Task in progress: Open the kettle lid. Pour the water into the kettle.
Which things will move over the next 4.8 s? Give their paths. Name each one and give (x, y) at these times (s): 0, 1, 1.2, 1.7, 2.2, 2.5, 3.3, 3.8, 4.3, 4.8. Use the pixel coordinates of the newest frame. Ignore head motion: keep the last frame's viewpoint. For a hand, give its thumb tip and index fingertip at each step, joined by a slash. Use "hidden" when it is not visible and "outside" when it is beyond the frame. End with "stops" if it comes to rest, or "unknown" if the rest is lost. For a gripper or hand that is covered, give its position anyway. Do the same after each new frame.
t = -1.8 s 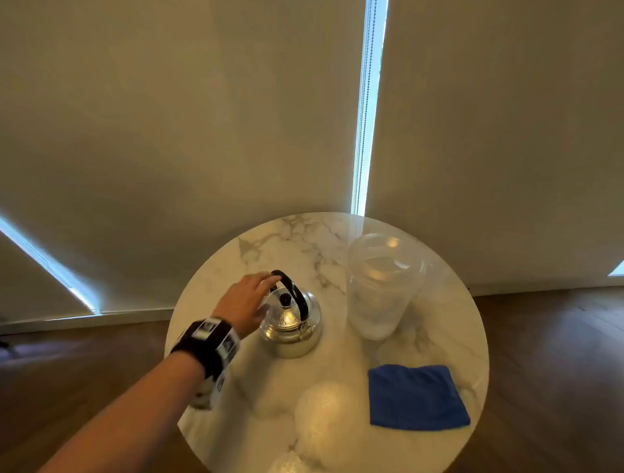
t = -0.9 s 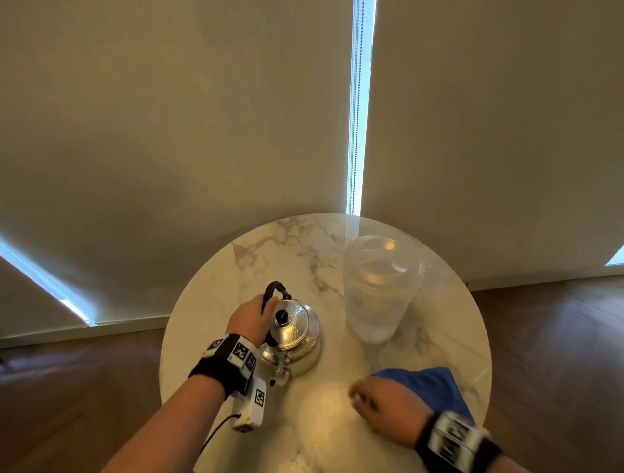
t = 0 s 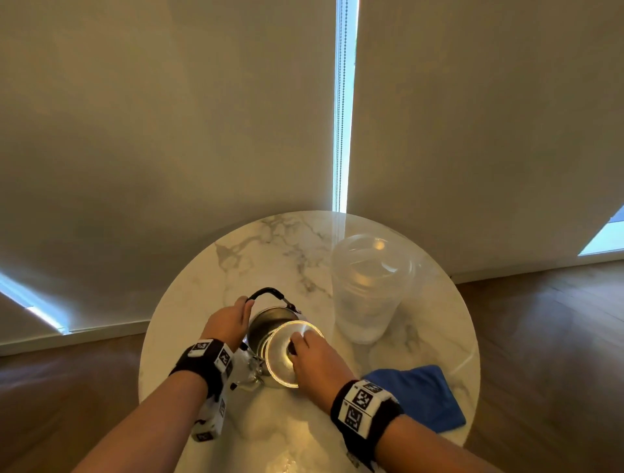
round steel lid with black knob: (291, 353) hidden hidden hidden (327, 420) stops
left hand: (252, 301)/(248, 301) (400, 330)/(332, 289) (393, 326)/(333, 288) (392, 333)/(345, 297) unknown
right hand: (293, 360)/(290, 332) (425, 239)/(412, 255) (415, 252)/(403, 274) (403, 246)/(399, 258) unknown

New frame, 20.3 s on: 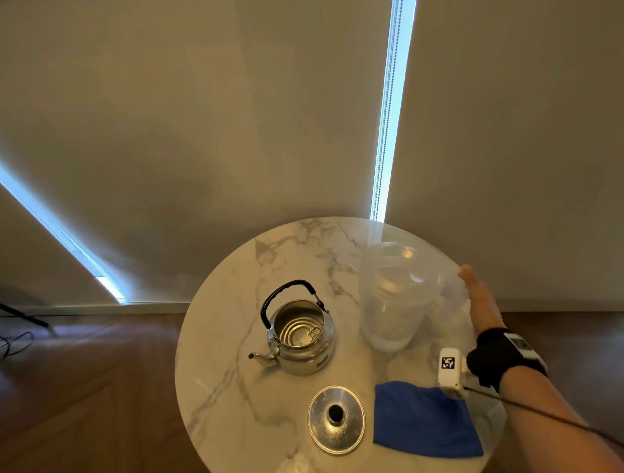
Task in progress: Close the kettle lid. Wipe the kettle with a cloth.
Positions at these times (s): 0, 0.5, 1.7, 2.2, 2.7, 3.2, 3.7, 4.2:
round steel lid with black knob: (336, 419) hidden (295, 321) stops
blue cloth: (424, 420) (424, 420) (424, 420) (424, 420) (424, 420) (410, 415) (321, 337) (299, 333)

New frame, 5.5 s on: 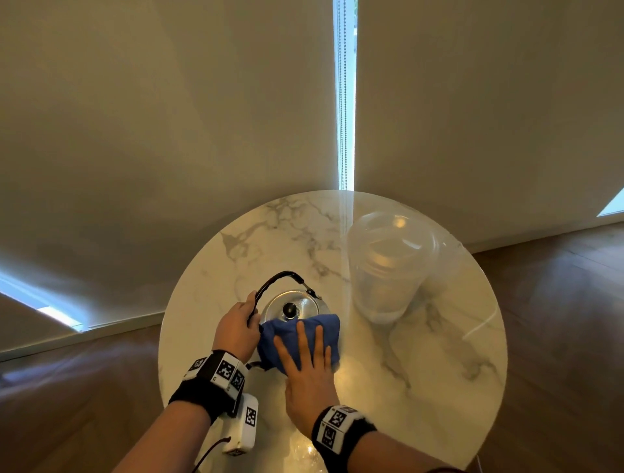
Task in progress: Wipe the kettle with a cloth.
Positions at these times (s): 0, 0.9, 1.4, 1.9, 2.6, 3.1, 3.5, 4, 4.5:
steel kettle with black handle: (293, 327) (291, 322) (291, 320) (291, 320) (290, 323) (295, 327) (297, 328) (302, 330) (306, 332)
blue cloth: (299, 341) (312, 330) (310, 333) (316, 331) (322, 323) (336, 316) (361, 341) (380, 337) (378, 347)
right hand: (286, 396)/(280, 336) (305, 338)/(315, 316) (295, 337)/(320, 325) (306, 331)/(319, 324) (305, 329)/(327, 311) (332, 315)/(325, 311) (364, 330)/(356, 331) (378, 326)/(374, 319) (374, 334)/(370, 328)

